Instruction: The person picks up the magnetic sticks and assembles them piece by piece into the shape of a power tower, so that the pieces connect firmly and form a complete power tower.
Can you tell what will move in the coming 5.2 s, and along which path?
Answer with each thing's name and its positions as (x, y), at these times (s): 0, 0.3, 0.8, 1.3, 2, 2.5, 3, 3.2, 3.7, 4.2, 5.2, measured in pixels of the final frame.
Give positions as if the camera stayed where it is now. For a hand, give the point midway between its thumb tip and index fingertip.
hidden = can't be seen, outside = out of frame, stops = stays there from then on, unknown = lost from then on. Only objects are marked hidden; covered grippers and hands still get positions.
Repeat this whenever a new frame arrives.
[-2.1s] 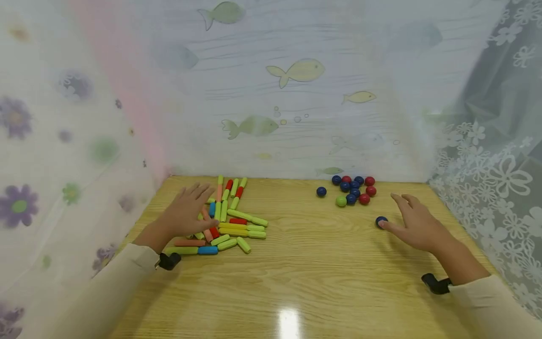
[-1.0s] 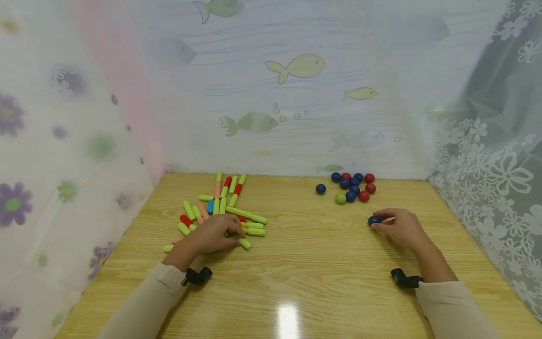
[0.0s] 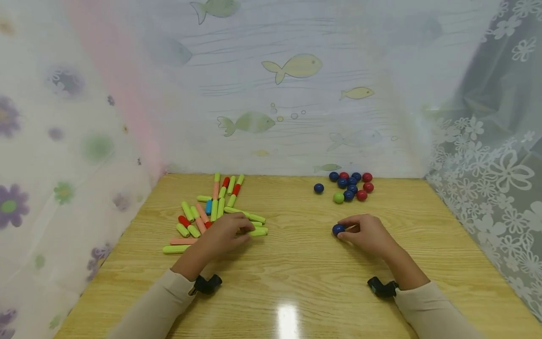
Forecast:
dark blue magnetic ball: (338, 230) (320, 236) (304, 241) (300, 241) (312, 238) (312, 239) (312, 239) (312, 239) (312, 239) (308, 235) (297, 239)
short lime green magnetic stick: (258, 232) (272, 238) (283, 242) (286, 243) (297, 235) (297, 237) (296, 239) (296, 239) (297, 238) (294, 230) (283, 231)
short lime green magnetic stick: (225, 244) (225, 244) (225, 244) (225, 244) (225, 244) (226, 245) (231, 243) (232, 239) (245, 236) (280, 250) (287, 255)
left hand: (252, 236) (267, 241) (279, 243) (280, 243) (239, 237) (231, 242) (236, 237) (238, 234) (248, 229) (278, 244) (279, 244)
right hand: (335, 229) (317, 235) (301, 240) (298, 241) (311, 239) (311, 239) (312, 240) (311, 240) (310, 238) (307, 235) (297, 239)

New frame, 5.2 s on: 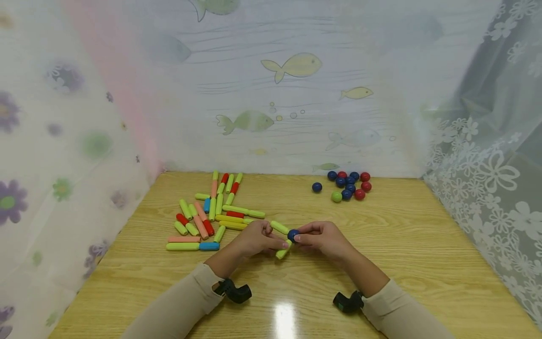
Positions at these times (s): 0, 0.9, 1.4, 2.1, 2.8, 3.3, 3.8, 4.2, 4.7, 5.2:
dark blue magnetic ball: (293, 235) (291, 237) (285, 240) (283, 239) (279, 237) (279, 237) (278, 236) (278, 236) (286, 228) (286, 226)
short lime green magnetic stick: (279, 227) (277, 245) (277, 255) (281, 255) (282, 253) (284, 252) (283, 252) (283, 252) (286, 242) (286, 241)
short lime green magnetic stick: (283, 250) (296, 254) (298, 251) (298, 243) (294, 238) (293, 236) (293, 235) (294, 235) (301, 231) (301, 230)
lime green magnetic ball: (336, 197) (336, 197) (336, 197) (333, 200) (331, 203) (312, 229) (307, 233) (308, 233) (315, 233) (315, 233)
left hand: (276, 239) (281, 237) (281, 238) (280, 239) (276, 238) (274, 238) (274, 238) (274, 237) (238, 227) (218, 232)
right hand: (293, 235) (292, 233) (285, 235) (314, 203) (328, 203) (310, 229) (306, 233) (306, 233) (313, 234) (314, 235)

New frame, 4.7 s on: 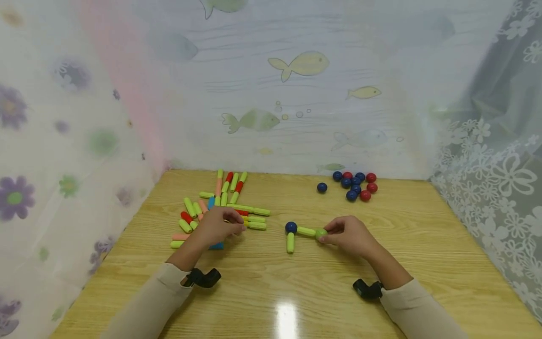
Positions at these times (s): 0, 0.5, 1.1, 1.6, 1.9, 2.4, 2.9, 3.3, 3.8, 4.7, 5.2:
dark blue magnetic ball: (291, 228) (291, 227) (291, 222) (291, 220) (290, 220) (290, 220) (290, 220) (286, 229) (283, 231) stops
short lime green magnetic stick: (290, 243) (290, 242) (288, 235) (286, 230) hidden hidden hidden (285, 245) (288, 247) (292, 247) (294, 247)
short lime green magnetic stick: (307, 232) (306, 231) (306, 229) (304, 228) (302, 229) (302, 230) (302, 229) (300, 232) (300, 234) (295, 231) (295, 230)
lime green magnetic ball: (321, 234) (321, 235) (319, 235) (317, 235) (315, 237) (314, 237) (314, 237) (315, 234) (315, 234) (310, 227) (307, 223)
short lime green magnetic stick: (223, 233) (224, 232) (241, 231) (289, 247) (302, 248) (304, 247) (303, 248) (310, 250) (311, 250) (310, 241) (310, 238)
left hand: (243, 226) (222, 231) (237, 230) (285, 244) (298, 246) (301, 246) (297, 238) (286, 223) (284, 231) (280, 234) (280, 236)
right hand: (319, 235) (319, 236) (318, 237) (316, 238) (315, 238) (314, 238) (314, 238) (314, 234) (313, 234) (329, 209) (344, 196)

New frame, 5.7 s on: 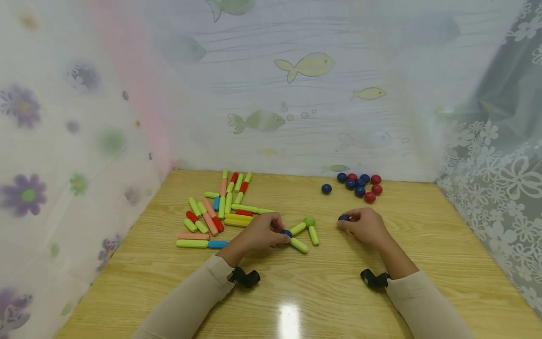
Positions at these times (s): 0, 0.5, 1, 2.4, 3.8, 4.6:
dark blue magnetic ball: (344, 219) (325, 245) (320, 244) (315, 239) (317, 232) (313, 238)
right hand: (337, 219) (320, 248) (315, 246) (311, 239) (312, 231) (309, 240)

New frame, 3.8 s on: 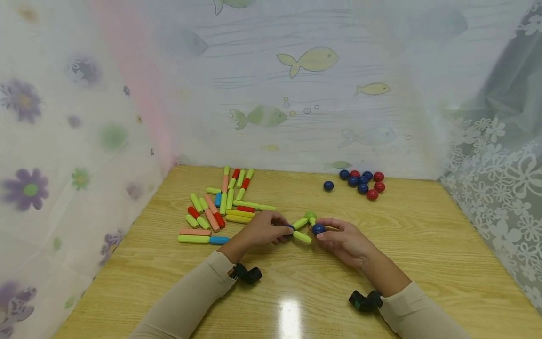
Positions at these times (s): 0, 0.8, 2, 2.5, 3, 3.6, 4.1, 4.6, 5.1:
short light blue magnetic stick: (219, 240) (219, 240) (219, 240) (221, 240) (229, 230) (250, 210) (287, 217) (290, 222) (290, 222)
left hand: (289, 229) (288, 226) (249, 218) (221, 235) (228, 232) (249, 209) (286, 218) (279, 226) (262, 232)

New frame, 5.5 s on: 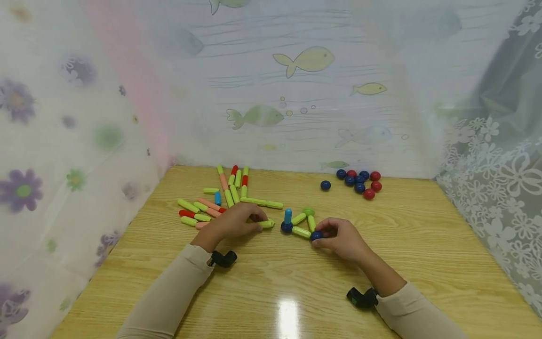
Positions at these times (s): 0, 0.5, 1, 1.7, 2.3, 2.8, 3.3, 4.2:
lime green magnetic ball: (308, 212) (313, 212) (313, 212) (314, 215) (316, 217) (318, 222) (318, 225) (319, 227)
short lime green magnetic stick: (312, 223) (314, 227) (314, 227) (314, 227) (314, 227) (311, 233) stops
dark blue magnetic ball: (316, 237) (316, 242) (316, 242) (316, 242) (316, 242) (303, 246) (296, 246) (298, 248)
dark blue magnetic ball: (325, 186) (325, 186) (325, 186) (298, 202) (293, 207) (292, 201) stops
short lime green magnetic stick: (265, 224) (267, 223) (265, 225) (271, 229) (271, 226) (288, 229) (304, 240) (304, 239)
left hand: (262, 225) (263, 224) (264, 226) (266, 228) (266, 224) (279, 227) (297, 237) (298, 239)
right hand: (311, 237) (314, 228) (326, 186) (297, 202) (306, 219) (306, 227) (303, 229) (366, 195)

